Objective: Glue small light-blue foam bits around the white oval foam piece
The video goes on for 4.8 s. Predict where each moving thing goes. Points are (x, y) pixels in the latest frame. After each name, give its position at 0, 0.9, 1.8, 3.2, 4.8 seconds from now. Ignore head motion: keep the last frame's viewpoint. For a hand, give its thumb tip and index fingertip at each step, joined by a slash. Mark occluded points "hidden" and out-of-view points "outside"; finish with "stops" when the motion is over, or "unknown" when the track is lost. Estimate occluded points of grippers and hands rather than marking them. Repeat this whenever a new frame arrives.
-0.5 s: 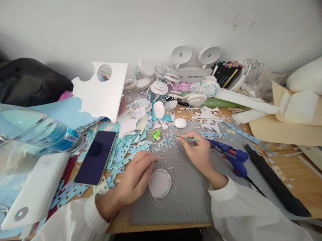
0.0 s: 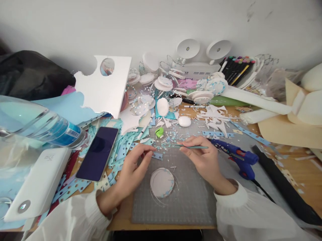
teal tweezers: (187, 147) (183, 148) (184, 150) (179, 153) (152, 186)
left hand: (151, 152)/(156, 152) (148, 151)/(153, 152) (153, 155)/(156, 158) (159, 163)/(165, 164) (155, 156)/(155, 171)
right hand: (181, 147)/(186, 148) (177, 148)/(179, 150) (181, 151)/(185, 150) (179, 152)/(183, 152) unknown

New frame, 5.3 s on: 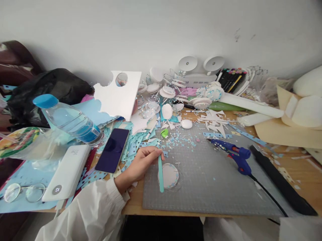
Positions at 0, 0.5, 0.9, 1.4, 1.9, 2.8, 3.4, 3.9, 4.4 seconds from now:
teal tweezers: (161, 173) (152, 172) (152, 169) (155, 171) (156, 173) stops
blue hot glue gun: (232, 149) (232, 149) (270, 141) (202, 143) (201, 142) (196, 145) stops
left hand: (163, 149)/(163, 162) (161, 148)/(158, 163) (163, 148)/(159, 162) (166, 153)/(160, 167) stops

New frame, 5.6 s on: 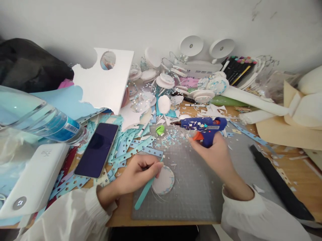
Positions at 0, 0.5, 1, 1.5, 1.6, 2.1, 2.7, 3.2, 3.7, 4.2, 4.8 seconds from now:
teal tweezers: (147, 187) (147, 186) (148, 187) (148, 186) (148, 186) (145, 185) (148, 188) (147, 190) (195, 142) (193, 140) (193, 146)
blue hot glue gun: (203, 125) (202, 144) (200, 147) (199, 148) (199, 148) (205, 140) (229, 145) (230, 147) stops
tiny pale foam bit: (164, 157) (163, 156) (164, 157) (164, 156) (165, 156) hidden hidden hidden (173, 146) (170, 150) (170, 158)
left hand: (163, 163)/(154, 180) (162, 162)/(153, 179) (163, 163)/(155, 180) (162, 163)/(154, 180) (162, 163)/(155, 181) (161, 161)/(152, 179) (158, 160)/(158, 177) (151, 152)/(142, 171) (157, 159)/(157, 164) (164, 177)/(162, 171) (166, 169)/(167, 160)
right hand: (189, 139)/(196, 138) (195, 152)/(202, 159) (193, 155)/(202, 163) (194, 155)/(203, 165) (194, 154)/(203, 165) (197, 146)/(201, 147) (229, 155)/(237, 152) (157, 179)/(146, 174) (183, 142)/(182, 143) (186, 141)/(185, 142) (186, 147)/(185, 148)

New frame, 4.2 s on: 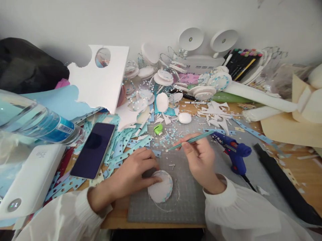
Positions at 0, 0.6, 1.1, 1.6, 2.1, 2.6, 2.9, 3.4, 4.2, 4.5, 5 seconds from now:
white oval foam piece with wire loops: (160, 186) (159, 176) (160, 176) (160, 176) (160, 178) (159, 175) (157, 173) (157, 174) (157, 177) stops
teal tweezers: (191, 141) (191, 147) (192, 151) (192, 152) (194, 158) (200, 171) (199, 167) (187, 149) (180, 148) (180, 150) (193, 136)
tiny pale foam bit: (167, 151) (166, 159) (166, 162) (165, 162) hidden hidden hidden hidden hidden hidden hidden
left hand: (162, 178)/(159, 172) (163, 171)/(164, 161) (162, 174)/(154, 163) (162, 175)/(155, 163) (163, 178)/(156, 165) (161, 174)/(155, 162) (160, 172)/(155, 162) (159, 171)/(159, 162) (159, 175)/(159, 164) (159, 173)/(158, 161) (161, 170)/(161, 164)
right hand: (183, 142)/(182, 142) (184, 148)/(182, 149) (180, 154)/(179, 155) (178, 156)/(178, 156) (177, 162)/(176, 161) (177, 169)/(178, 167) (176, 166)/(178, 162) (177, 152)/(177, 152) (173, 148)/(174, 151) (173, 152)/(173, 153) (187, 135)/(187, 136)

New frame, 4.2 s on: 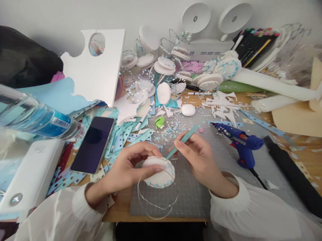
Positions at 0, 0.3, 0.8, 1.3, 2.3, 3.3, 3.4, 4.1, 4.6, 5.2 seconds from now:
teal tweezers: (183, 141) (183, 144) (197, 128) (189, 132) (188, 140) (196, 137) (189, 141) (191, 139) (183, 143) (181, 144)
left hand: (160, 170)/(160, 159) (160, 168)/(158, 156) (163, 165)/(162, 158) (156, 153)/(156, 161) (128, 132)/(136, 144) (146, 143)/(150, 145) (145, 142)/(150, 145) (145, 143)/(150, 144) (147, 145)/(153, 145) (148, 145)/(153, 145)
right hand: (175, 142)/(176, 144) (176, 146)/(175, 146) (190, 127)/(190, 128) (181, 131)/(184, 132) (176, 140)/(176, 145) (181, 140)/(183, 142) (176, 143)/(179, 145) (177, 141)/(178, 143) (172, 144)/(172, 146) (172, 145)/(172, 146)

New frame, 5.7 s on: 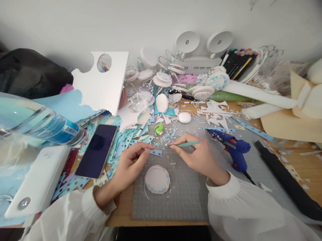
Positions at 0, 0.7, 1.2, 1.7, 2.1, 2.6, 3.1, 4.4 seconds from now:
teal tweezers: (183, 145) (186, 143) (181, 150) (182, 153) stops
tiny light-blue foam bit: hidden (165, 146) (157, 156) stops
left hand: (149, 149)/(153, 150) (149, 150)/(153, 149) (156, 156)/(161, 155) (154, 156)/(153, 157) (152, 153)/(150, 157) (154, 154)/(154, 157) (154, 156)/(155, 155) (154, 154)/(152, 159)
right hand: (172, 146)/(173, 148) (174, 144)/(178, 146) (178, 152)/(182, 151) (172, 160)/(178, 156) (173, 158)/(179, 153) (173, 157)/(179, 151) (175, 155)/(180, 151) (175, 157)/(181, 154)

